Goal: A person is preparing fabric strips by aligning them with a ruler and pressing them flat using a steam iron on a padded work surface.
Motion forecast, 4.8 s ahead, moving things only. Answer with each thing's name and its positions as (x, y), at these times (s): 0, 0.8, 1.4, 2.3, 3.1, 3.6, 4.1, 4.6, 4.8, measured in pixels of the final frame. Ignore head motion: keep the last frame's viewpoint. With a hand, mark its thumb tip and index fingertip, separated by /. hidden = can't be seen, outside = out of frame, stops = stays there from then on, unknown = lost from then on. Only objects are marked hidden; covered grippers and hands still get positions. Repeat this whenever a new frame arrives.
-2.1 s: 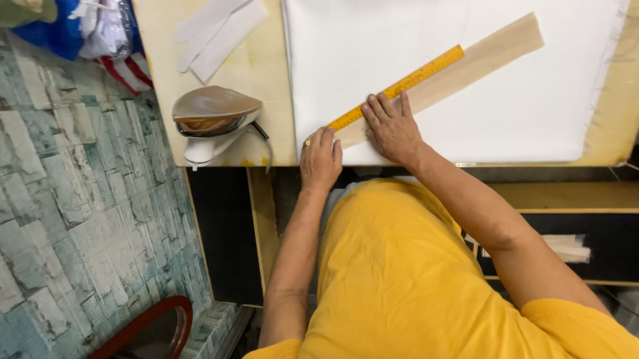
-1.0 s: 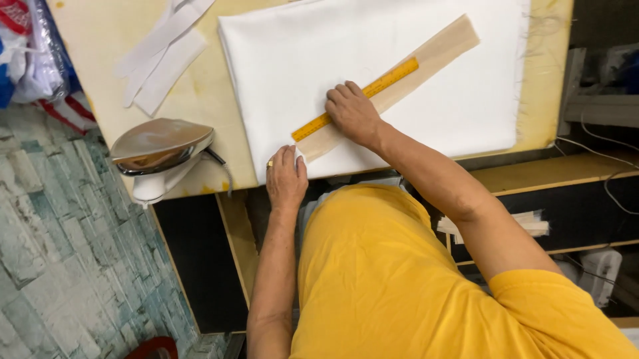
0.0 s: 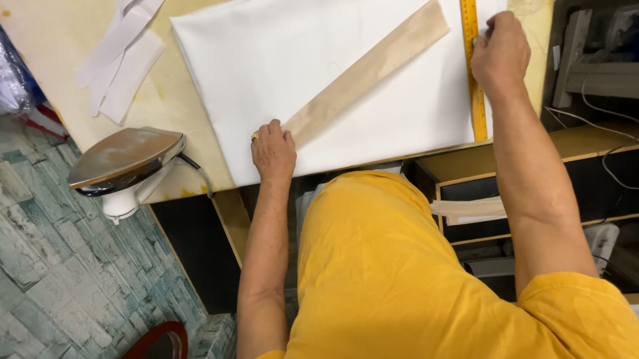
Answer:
yellow ruler: (474, 65) (476, 102) (476, 102) (476, 102) (476, 102) (476, 102) (476, 102) (483, 47) (496, 44)
steam iron with white handle: (128, 170) (128, 170) (128, 170) (145, 149) (259, 135) (303, 111) (355, 83) (398, 58) (414, 51)
narrow folded beige fabric strip: (364, 72) (339, 62) (359, 69) (341, 73) stops
left hand: (285, 134)/(279, 128) (260, 127)/(262, 125) (267, 145)/(272, 132) (143, 178)/(137, 178) (267, 152)/(242, 152) (313, 130)/(287, 128) (366, 104)/(337, 102) (412, 82)/(380, 80) (427, 75)/(396, 72)
right hand: (481, 37)/(490, 27) (392, 37)/(381, 34) (409, 75)/(395, 54) (308, 124)/(305, 100) (317, 116)/(320, 89) (373, 78)/(384, 59) unknown

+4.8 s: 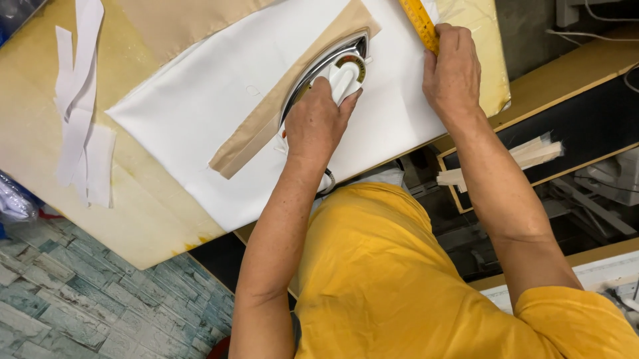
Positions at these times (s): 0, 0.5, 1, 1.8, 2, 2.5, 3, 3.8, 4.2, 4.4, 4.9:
yellow ruler: (427, 32) (460, 18) (371, 34) (331, 70) (335, 68) (303, 93) (297, 102) (283, 113) (278, 118) stops
steam iron with white handle: (332, 80) (346, 67) (280, 143) (239, 180) (228, 194) (209, 217) (200, 233) (204, 213) (198, 225) (190, 233) (129, 249)
left hand: (358, 94)/(325, 101) (371, 82)/(340, 88) (300, 156)/(274, 168) (260, 190)/(239, 200) (249, 201)/(228, 211) (227, 224)/(212, 233) (218, 243)/(201, 252) (222, 222)/(204, 229) (215, 232)/(199, 237) (200, 244)/(191, 244) (137, 272)/(121, 272)
right hand: (430, 53)/(437, 28) (451, 22)/(452, 5) (383, 30)/(375, 27) (322, 105)/(319, 71) (324, 99)/(322, 65) (290, 132)/(287, 103) (285, 134)/(281, 108) (265, 151)/(261, 120) (259, 160)/(252, 135) (255, 164)/(248, 140) (254, 166)/(251, 138)

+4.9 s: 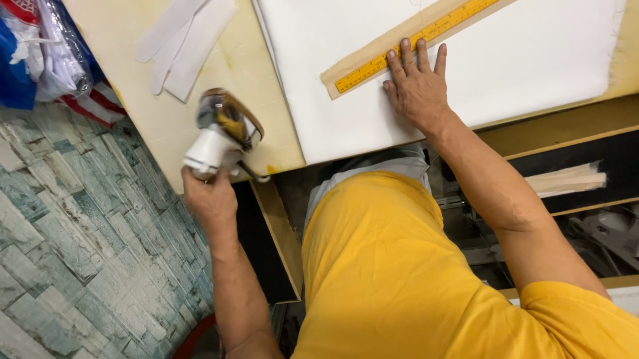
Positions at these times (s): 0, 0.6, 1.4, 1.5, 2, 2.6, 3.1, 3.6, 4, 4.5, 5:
yellow ruler: (417, 43) (398, 60) (450, 68) stops
steam iron with white handle: (224, 135) (212, 162) (261, 154) stops
narrow folded beige fabric strip: (411, 30) (411, 30) (419, 24) (419, 22) (508, 19) (625, 181) (607, 214) (628, 214) (607, 201) (606, 232) (606, 232)
left hand: (224, 165)/(206, 161) (227, 186)/(225, 183) (353, 149)/(349, 141) (373, 137)/(367, 129) (466, 75)/(452, 23) (547, 213)/(527, 205) (543, 223)/(529, 215) (529, 214)/(518, 210) (448, 178)/(441, 175) (465, 188)/(457, 184) (463, 154)/(457, 149)
right hand: (384, 83)/(390, 51) (371, 103)/(376, 68) outside outside (570, 13)/(532, 24) outside (574, 196)/(569, 193) (579, 204)/(581, 200) (563, 201)/(562, 198) (488, 216)/(486, 217) (538, 173)/(529, 171)

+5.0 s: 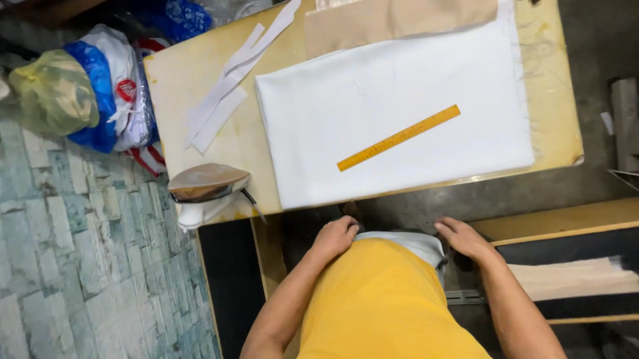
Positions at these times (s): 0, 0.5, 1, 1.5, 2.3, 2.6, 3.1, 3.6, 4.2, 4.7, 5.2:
yellow ruler: (398, 138) (325, 159) (355, 134) (424, 71) (435, 106) stops
steam iron with white handle: (208, 191) (208, 191) (208, 191) (208, 191) (208, 191) (208, 191) (208, 191) (152, 289) (201, 230) (250, 194) (331, 130)
wide beige fabric piece: (399, 22) (399, 22) (399, 22) (289, 25) (297, 40) (312, 86) (312, 147) (317, 146) (304, 151) stops
left hand: (356, 226)/(356, 222) (287, 218)/(286, 213) (302, 92)/(296, 81) (340, 37)/(348, 33) (287, 78)/(288, 48) (236, 158)/(238, 133) (261, 237)/(247, 220) (184, 299)/(178, 300) (218, 250)/(199, 252) (266, 221)/(238, 226) (345, 164)/(315, 167)
right hand: (436, 223)/(437, 221) (331, 120)/(330, 112) (399, 143)/(390, 136) (444, 104)/(444, 99) (364, 29)/(363, 36) (377, 66)/(382, 73) (374, 102)/(376, 107) (299, 186)/(290, 162) (303, 174)/(306, 147) (342, 132)/(342, 108) (396, 109)/(398, 86)

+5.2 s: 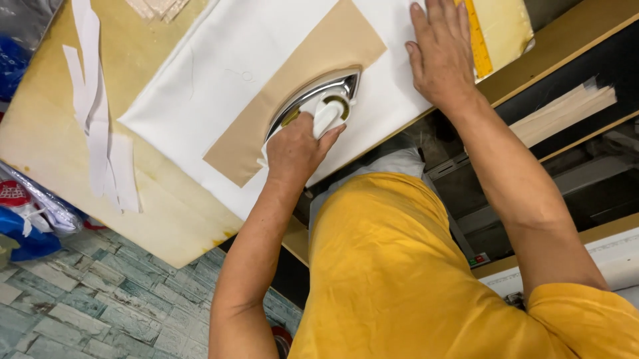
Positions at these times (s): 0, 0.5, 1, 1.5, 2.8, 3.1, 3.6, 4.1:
steam iron with white handle: (318, 110) (336, 95) (320, 98) (273, 122) (307, 114) (329, 62) (239, 166) (180, 230)
left hand: (342, 130)/(305, 137) (363, 110)/(327, 116) (351, 112)/(316, 114) (313, 125)/(285, 133) (352, 117)/(314, 125) (369, 67)/(332, 85) (259, 160)/(245, 174) (210, 222)/(200, 231)
right hand: (408, 42)/(413, 7) (433, 64)/(430, 42) (415, 56)/(409, 31) (354, 72)/(352, 33) (433, 61)/(442, 23) (430, 80)/(433, 47) (363, 90)/(358, 52) (343, 87)/(338, 60)

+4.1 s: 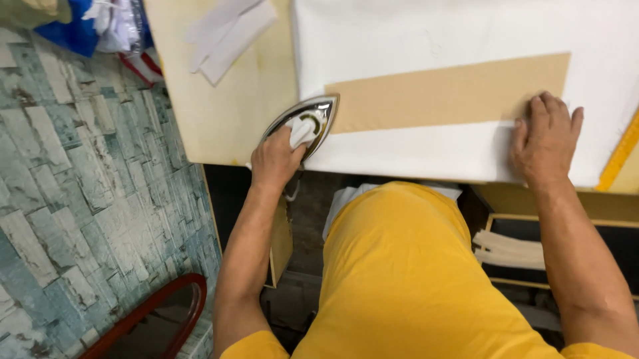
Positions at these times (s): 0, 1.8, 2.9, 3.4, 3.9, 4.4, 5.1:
steam iron with white handle: (302, 130) (205, 133) (220, 141) stops
long narrow white fabric strip: hidden outside (451, 143) (445, 99) (445, 95) stops
left hand: (303, 143)/(286, 144) (228, 155)/(221, 151) (397, 158)/(396, 146) (370, 105)/(370, 111) (366, 103)/(364, 111) (367, 102)/(363, 107) (360, 102)/(353, 113)
right hand: (517, 122)/(530, 99) outside (515, 138)/(503, 146) (531, 94)/(539, 110) (526, 89)/(541, 100) (418, 128)/(433, 97) (416, 127)/(430, 97)

